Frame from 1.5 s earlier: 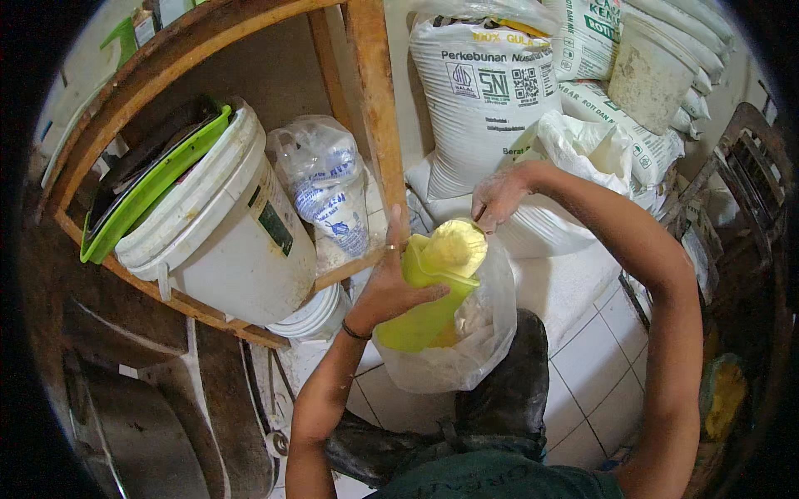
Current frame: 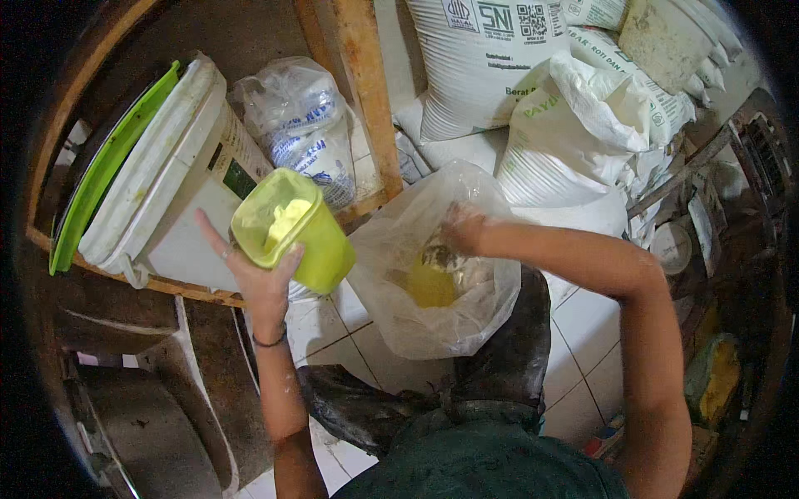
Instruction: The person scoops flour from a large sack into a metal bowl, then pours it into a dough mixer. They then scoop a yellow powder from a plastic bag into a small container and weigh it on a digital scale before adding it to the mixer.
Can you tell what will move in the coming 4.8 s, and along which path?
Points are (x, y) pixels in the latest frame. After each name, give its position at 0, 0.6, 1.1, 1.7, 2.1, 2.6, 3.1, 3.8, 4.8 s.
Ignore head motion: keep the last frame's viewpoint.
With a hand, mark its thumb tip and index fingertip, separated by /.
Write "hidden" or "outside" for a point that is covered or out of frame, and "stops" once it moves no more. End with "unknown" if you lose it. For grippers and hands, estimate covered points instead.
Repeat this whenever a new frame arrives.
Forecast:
lime green plastic container of yellow powder: (292, 231) (293, 373) (318, 389) (318, 387) (319, 371) (361, 246) (428, 250) (418, 208) (371, 200)
metal scoop: (443, 253) (429, 276) (429, 290) (417, 302) (436, 276) (470, 220) (479, 165) (417, 171) (413, 102)
left hand: (291, 252)/(197, 221) (302, 388)/(224, 391) (324, 402)/(247, 410) (330, 404)/(246, 409) (336, 401)/(232, 388) (382, 277)/(267, 202) (439, 251)/(359, 165) (434, 212)/(344, 146) (391, 208)/(288, 158)
right hand: (448, 238)/(441, 233) (440, 271)/(435, 266) (437, 293)/(434, 286) (429, 294)/(426, 281) (440, 257)/(444, 247) (501, 188)/(514, 183) (513, 134)/(523, 141) (436, 155)/(435, 133) (473, 59)/(477, 37)

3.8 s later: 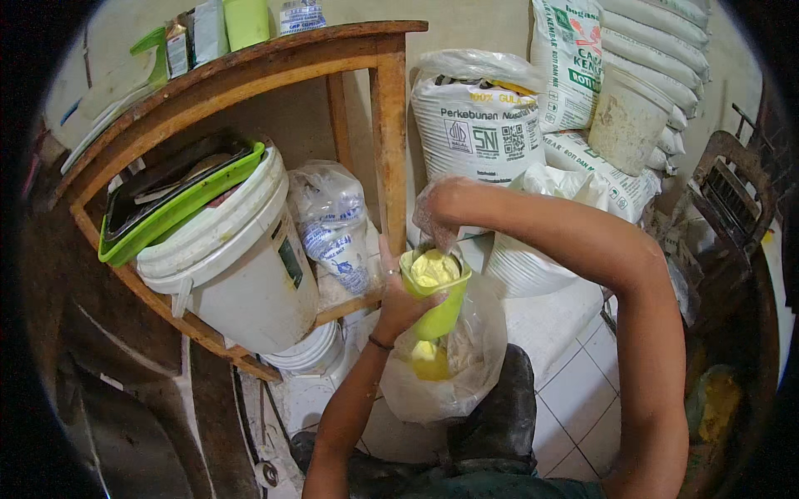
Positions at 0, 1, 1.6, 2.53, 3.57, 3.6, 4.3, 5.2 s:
lime green plastic container of yellow powder: (436, 289) (403, 281) (321, 347) (331, 424) (394, 299) (402, 297) (441, 300) (429, 291)
metal scoop: (436, 263) (441, 214) (421, 352) (416, 376) (485, 242) (485, 236) (440, 275) (429, 274)
left hand: (447, 293)/(384, 239) (417, 288)/(344, 241) (326, 363)/(230, 326) (342, 437)/(246, 427) (406, 319)/(325, 256) (412, 318)/(333, 254) (455, 305)/(390, 253) (442, 303)/(370, 259)
right hand: (450, 252)/(450, 236) (480, 187)/(483, 171) (431, 354)/(428, 349) (425, 380)/(418, 372) (526, 213)/(526, 221) (525, 210)/(526, 217) (456, 259)/(446, 246) (446, 233)/(449, 227)

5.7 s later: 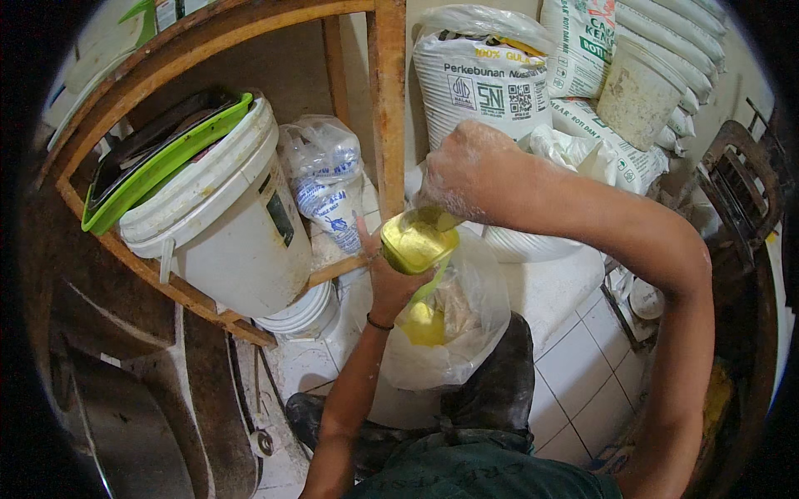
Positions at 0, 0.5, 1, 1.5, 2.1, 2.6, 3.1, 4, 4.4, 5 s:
lime green plastic container of yellow powder: (419, 249) (422, 251) (387, 247) (336, 285) outside outside outside outside stops
metal scoop: (422, 230) (421, 227) (465, 207) (419, 339) hidden hidden hidden hidden hidden hidden
left hand: (435, 265)/(360, 219) (440, 269)/(367, 216) (404, 267)/(322, 227) (359, 311)/(247, 269) unknown
right hand: (453, 188)/(458, 182) (451, 184)/(455, 180) (490, 187)/(499, 176) (449, 312)/(440, 307) (521, 304)/(507, 245) (479, 23)/(447, 30) outside unknown

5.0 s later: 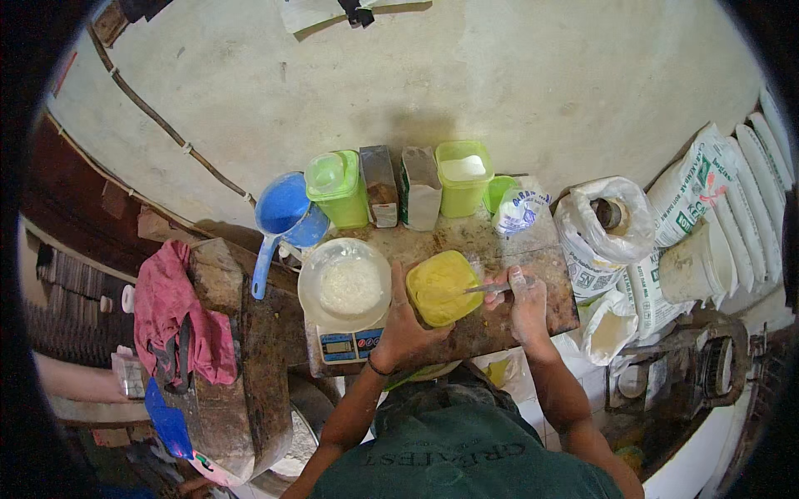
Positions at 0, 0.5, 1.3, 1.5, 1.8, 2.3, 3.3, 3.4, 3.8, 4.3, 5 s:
metal spoon: (472, 291) (463, 272) (416, 260) (398, 256) (468, 282) (464, 300) (429, 261) (403, 261) (339, 273) (459, 271) (473, 279)
left hand: (452, 326)/(393, 264) (420, 354)/(344, 303) (361, 377)/(336, 350) (391, 384)/(383, 352) (435, 380)/(435, 341) (444, 370)/(436, 329) (419, 384)/(409, 346) (408, 387)/(397, 350) (390, 396)/(386, 361) (427, 378)/(429, 339) (449, 370)/(442, 331)
right hand: (514, 267)/(499, 281) (534, 233)/(520, 252) (332, 287)/(338, 273) (426, 271)/(431, 257) (519, 298)/(517, 298) (500, 281)/(488, 297) (476, 188)/(473, 215) (436, 193)/(435, 220) (370, 291)/(368, 279) (505, 287)/(506, 286) (496, 244)/(488, 261)

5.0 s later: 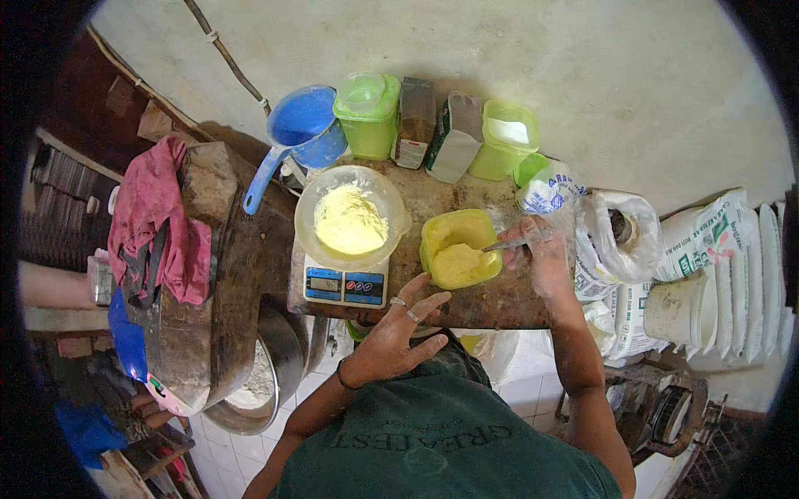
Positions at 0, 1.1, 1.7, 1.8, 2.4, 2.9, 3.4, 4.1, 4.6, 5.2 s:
metal spoon: (492, 248) (355, 199) (483, 264) (484, 269) (484, 259) (489, 253) (364, 205) (456, 265) (482, 256) (398, 222)
left hand: (443, 338)/(447, 294) (386, 349)/(392, 306) (429, 349)/(439, 305) (433, 348)/(445, 303) (439, 346)/(448, 303) (418, 348)/(427, 306) (380, 350)/(388, 307) (422, 345)/(434, 303) (428, 347)/(439, 306) (394, 353)/(403, 310)
right hand: (526, 219)/(512, 234) (371, 195)/(376, 190) (525, 267)/(522, 274) (519, 269)/(515, 277) (544, 245)/(523, 258) (575, 229)/(558, 238) (391, 191)/(398, 192) (498, 268)/(494, 273) (566, 249)/(546, 257) (471, 236)/(462, 243)

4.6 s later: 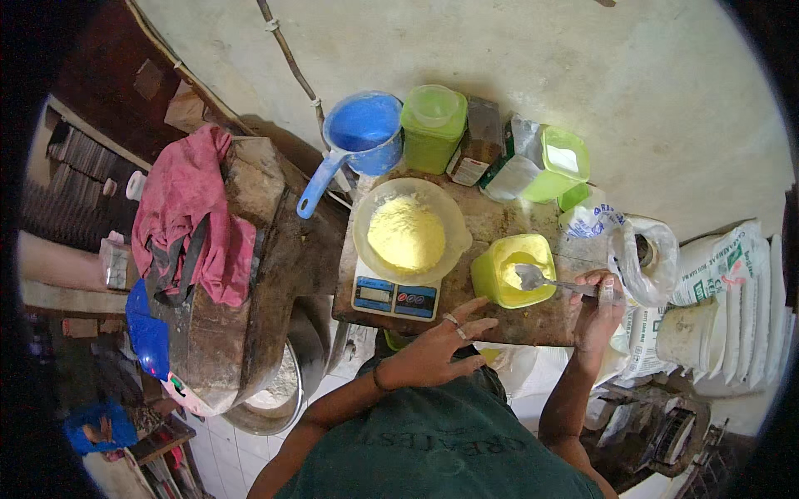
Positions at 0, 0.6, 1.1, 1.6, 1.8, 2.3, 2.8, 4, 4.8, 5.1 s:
metal spoon: (537, 278) (474, 244) (532, 278) (514, 279) (517, 281) (531, 268) (454, 228) (511, 238) (480, 225) (495, 228)
left hand: (481, 362)/(494, 323) (449, 366)/(459, 326) (451, 366)/(464, 326) (478, 362)/(493, 322) (484, 364)/(498, 323) (461, 363)/(471, 324) (435, 363)/(441, 322) stops
right hand: (612, 276)/(593, 282) (547, 264)/(532, 267) (607, 304)/(586, 295) (561, 290)/(547, 290) (578, 293)/(557, 292) (622, 275)/(601, 274) (546, 210)/(526, 218) (612, 254)/(590, 249) (584, 228)/(562, 229) (597, 234)/(576, 233)

